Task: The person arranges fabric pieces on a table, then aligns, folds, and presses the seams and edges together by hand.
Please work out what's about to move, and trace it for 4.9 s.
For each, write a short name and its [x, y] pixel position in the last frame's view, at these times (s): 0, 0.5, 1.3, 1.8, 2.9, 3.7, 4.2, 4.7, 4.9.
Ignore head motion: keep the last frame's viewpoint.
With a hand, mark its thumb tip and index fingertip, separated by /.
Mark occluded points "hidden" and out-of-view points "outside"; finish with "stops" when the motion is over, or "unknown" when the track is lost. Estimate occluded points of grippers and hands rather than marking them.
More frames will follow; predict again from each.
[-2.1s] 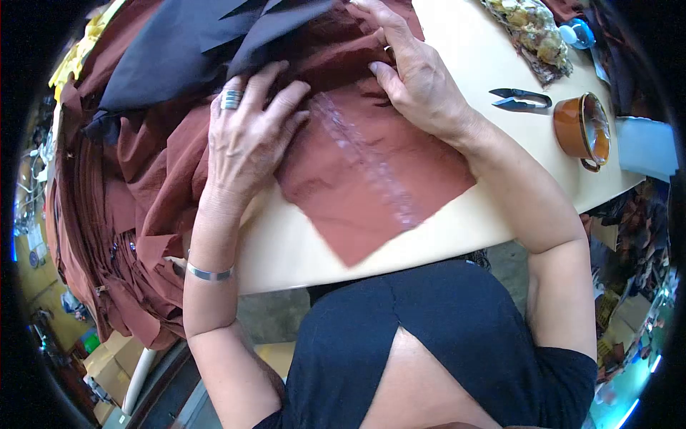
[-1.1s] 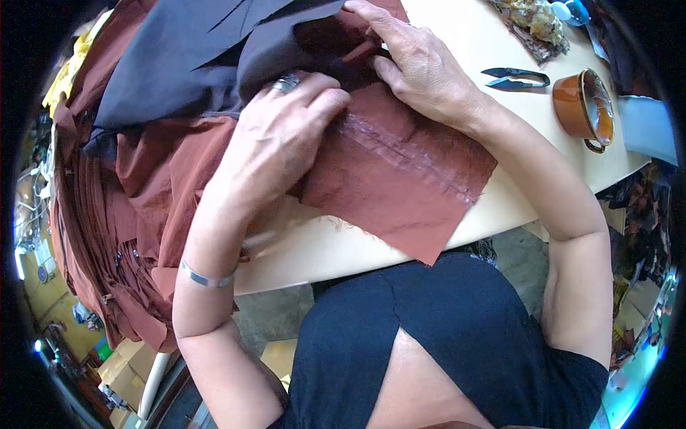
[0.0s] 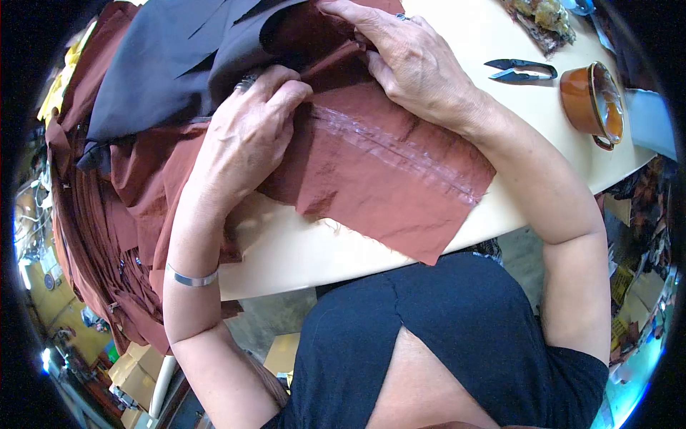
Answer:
rust-brown garment piece with dark lining: [327, 120] [330, 120] [324, 122] [331, 124] [334, 134] [341, 141] [328, 134] stops
left hand: [289, 113]/[303, 95] [301, 114]/[300, 99] [294, 115]/[298, 104] [294, 130]/[301, 119] [292, 137]/[307, 120] [295, 147]/[315, 133] [294, 127]/[288, 112] [287, 161]/[303, 127] [289, 166]/[310, 123]
right hand: [374, 45]/outside [375, 46]/outside [372, 49]/outside [377, 48]/outside [371, 48]/outside [356, 56]/[310, 4] [353, 55]/[312, 1] [351, 51]/[315, 1] [358, 45]/outside

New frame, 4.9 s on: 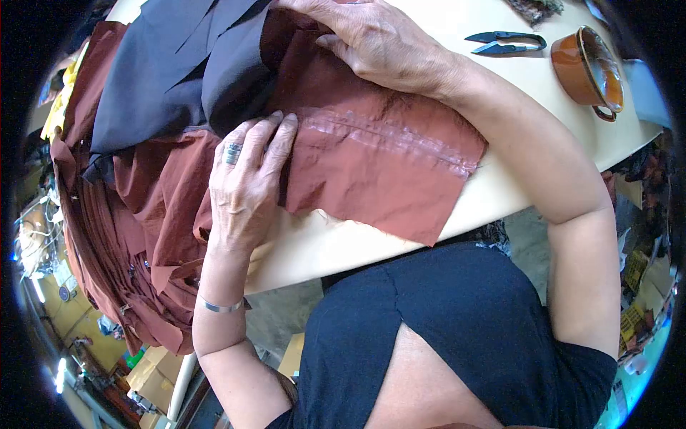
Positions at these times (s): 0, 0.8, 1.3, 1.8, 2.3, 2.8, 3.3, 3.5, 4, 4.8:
rust-brown garment piece with dark lining: [313, 123] [332, 118] [311, 104] [313, 99] [313, 97] [314, 95] [309, 97] [314, 99] [320, 104] [302, 95]
left hand: [277, 160]/[291, 116] [287, 164]/[308, 120] [399, 143]/[419, 118] [414, 129]/[413, 121] [410, 138]/[416, 123] [403, 158]/[415, 143] [397, 147]/[422, 142] [418, 145]/[439, 141] [421, 164]/[464, 164] [395, 147]/[406, 129]
right hand: [330, 36]/outside [398, 45]/outside [402, 56]/outside [404, 56]/[368, 6] [411, 47]/[365, 10] [407, 49]/[361, 6] [402, 57]/[352, 21] [393, 53]/[350, 12] [398, 71]/[351, 42] [410, 67]/[360, 40]

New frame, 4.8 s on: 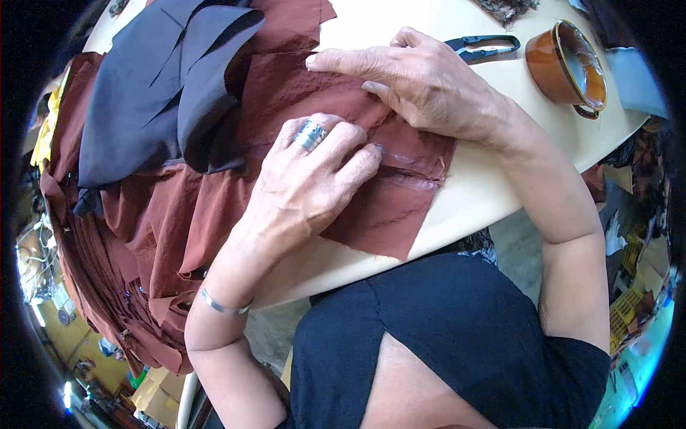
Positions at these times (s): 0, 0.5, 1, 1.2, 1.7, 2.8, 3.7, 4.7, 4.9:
rust-brown garment piece with dark lining: [263, 131] [262, 136] [265, 113] [266, 112] [270, 106] [297, 130] [295, 147] [290, 156] [302, 162]
left hand: [358, 174]/[369, 155] [352, 171]/[364, 153] [340, 172]/[348, 154] [330, 174]/[347, 149] [316, 171]/[327, 152] [300, 176]/[304, 165] [272, 174]/[275, 162] [276, 183]/[280, 170] [286, 197]/[289, 180]
right hand: [371, 87]/[315, 68] [376, 91]/[315, 74] [382, 82]/[324, 69] [375, 84]/[318, 68] [375, 86]/[322, 71] [380, 93]/[326, 79] [385, 85]/[339, 74] [397, 80]/[348, 66] [389, 91]/[325, 54]

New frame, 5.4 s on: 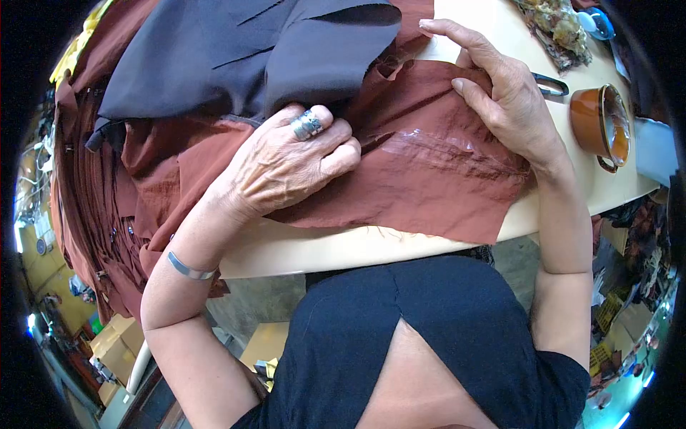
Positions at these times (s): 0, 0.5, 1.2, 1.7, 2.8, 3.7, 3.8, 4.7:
rust-brown garment piece with dark lining: [370, 131] [368, 132] [363, 136] [339, 140] [310, 128] [351, 109] [329, 94] [347, 112]
left hand: [327, 164]/[347, 148] [330, 160]/[345, 150] [318, 164]/[340, 147] [303, 153]/[311, 143] [273, 117]/[262, 81] [299, 109]/[309, 79] [344, 151]/[362, 127] [416, 200]/[447, 175]
right hand: [462, 83]/[425, 25] [460, 84]/[420, 35] [457, 92]/[416, 48] [451, 99]/[406, 58] [448, 97]/[420, 42] [431, 86]/[400, 46] [433, 81]/[404, 39] [468, 117]/[446, 66]

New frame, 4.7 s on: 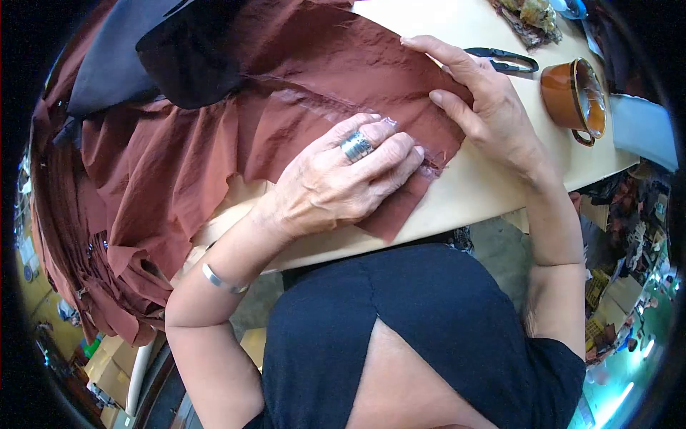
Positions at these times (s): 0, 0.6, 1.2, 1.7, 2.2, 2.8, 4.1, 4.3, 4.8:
left hand: [384, 184]/[414, 156] [392, 194]/[421, 164] [392, 215]/[437, 199] [389, 198]/[423, 170] [377, 183]/[395, 144] [372, 183]/[390, 141] [365, 178]/[385, 141] [330, 160]/[348, 134] [332, 167]/[356, 116]
right hand: [433, 95]/[405, 44] [442, 100]/[423, 48] [442, 98]/[414, 54] [442, 97]/[410, 51] [426, 84]/[391, 36] [427, 85]/[388, 42] [447, 167]/[390, 87] [391, 83]/outside [386, 46]/outside

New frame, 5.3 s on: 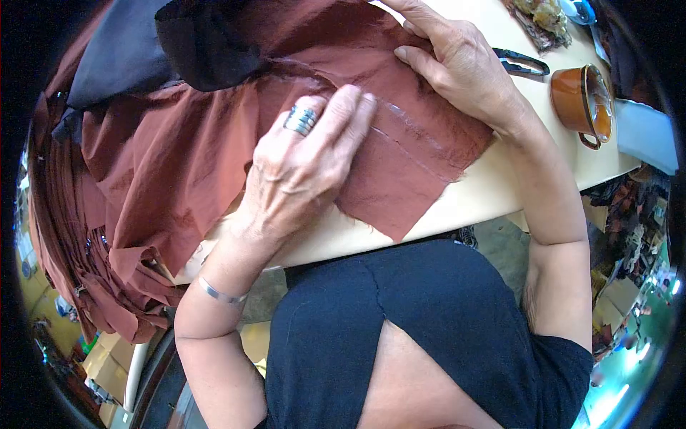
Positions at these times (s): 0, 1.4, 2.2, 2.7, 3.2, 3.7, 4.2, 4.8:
rust-brown garment piece with dark lining: [316, 84] [315, 85] [314, 83] [308, 81] [325, 93] [310, 85] [303, 75] [308, 81]
left hand: [339, 144]/[365, 99] [308, 146]/[328, 109] [318, 148]/[359, 113] [295, 138]/[311, 102] [293, 126]/[318, 74] [271, 119]/[292, 85] [285, 124]/[299, 93] [288, 125]/[301, 103]
right hand: [407, 43]/outside [376, 30]/outside [375, 28]/outside [348, 16]/outside [353, 13]/outside [355, 12]/outside [341, 3]/outside [343, 4]/outside

